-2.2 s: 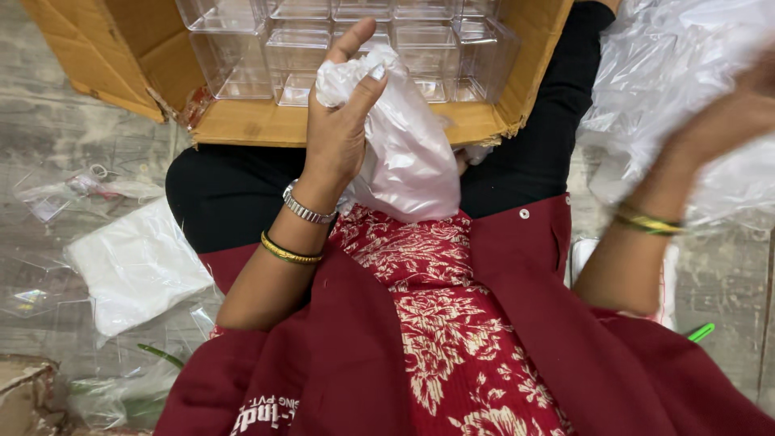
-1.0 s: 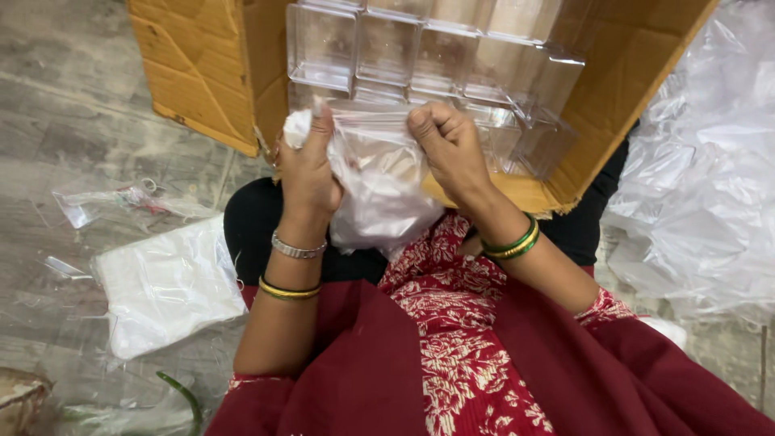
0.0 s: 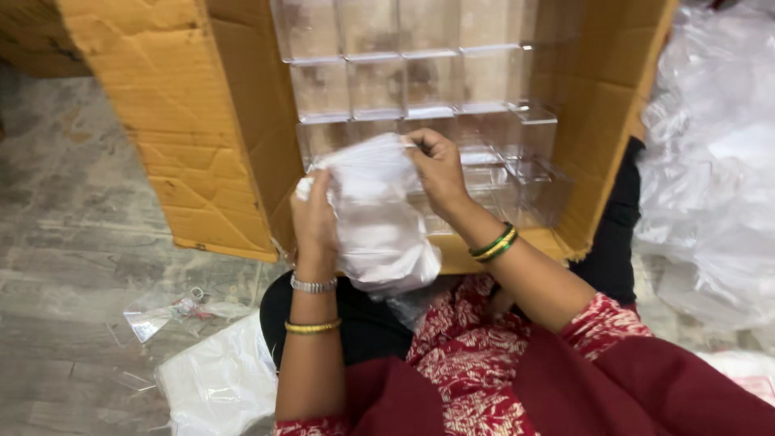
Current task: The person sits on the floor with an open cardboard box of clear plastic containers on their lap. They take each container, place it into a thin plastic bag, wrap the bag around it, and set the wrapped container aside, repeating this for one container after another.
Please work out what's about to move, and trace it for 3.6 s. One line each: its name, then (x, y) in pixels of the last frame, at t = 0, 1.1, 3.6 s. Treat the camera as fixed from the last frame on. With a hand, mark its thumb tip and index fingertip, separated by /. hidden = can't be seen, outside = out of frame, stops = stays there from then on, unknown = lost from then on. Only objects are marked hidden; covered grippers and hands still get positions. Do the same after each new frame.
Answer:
bunch of thin white plastic bags: (373, 218) (401, 254) (317, 249)
left hand: (324, 171)/(333, 177) (445, 247)/(455, 228) (307, 200)/(277, 184)
right hand: (402, 145)/(396, 140) (740, 249)/outside (534, 160)/(558, 138)

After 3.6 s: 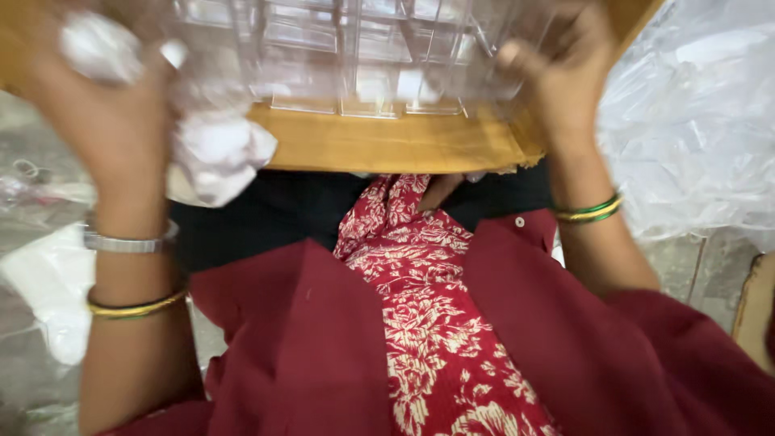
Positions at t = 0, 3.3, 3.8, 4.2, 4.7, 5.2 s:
bunch of thin white plastic bags: (200, 139) (203, 152) (223, 178) (431, 176) (422, 178) (428, 191)
row of clear plastic containers: (351, 48) (352, 76) (354, 111) (344, 109) stops
left hand: (169, 57)/(101, 18) (186, 86)/(117, 54) (200, 135)/(163, 86) (390, 138)/(419, 71) (429, 141)/(413, 106) (409, 131)/(407, 127)
right hand: (510, 43)/(548, 15) (533, 50)/(551, 35) (495, 96)/(510, 88) (458, 163)/(458, 147) (456, 169)/(455, 131) (483, 155)/(472, 154)

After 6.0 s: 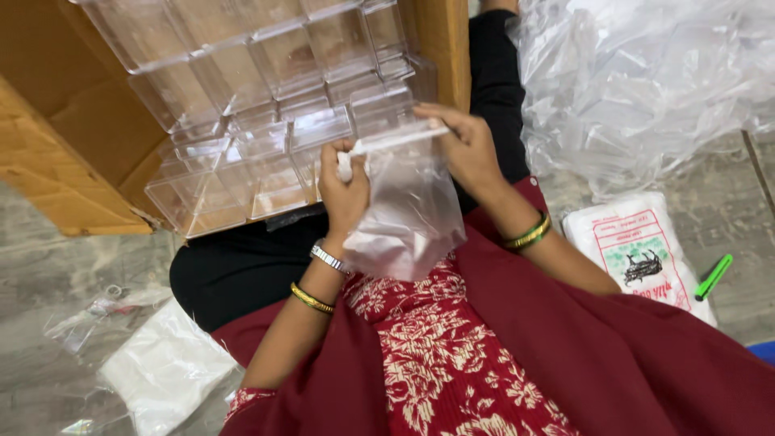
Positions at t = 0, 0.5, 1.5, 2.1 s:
bunch of thin white plastic bags: (400, 206) (394, 213) (368, 216) (357, 223)
thin translucent plastic bag: hidden (473, 232) (633, 82) hidden
left hand: (358, 151)/(352, 143) (388, 172)/(396, 172) (376, 189)/(369, 160) (333, 184)/(323, 180)
right hand: (434, 124)/(421, 113) (425, 204)/(403, 177) (637, 31)/(676, 43) (385, 180)/(380, 173)

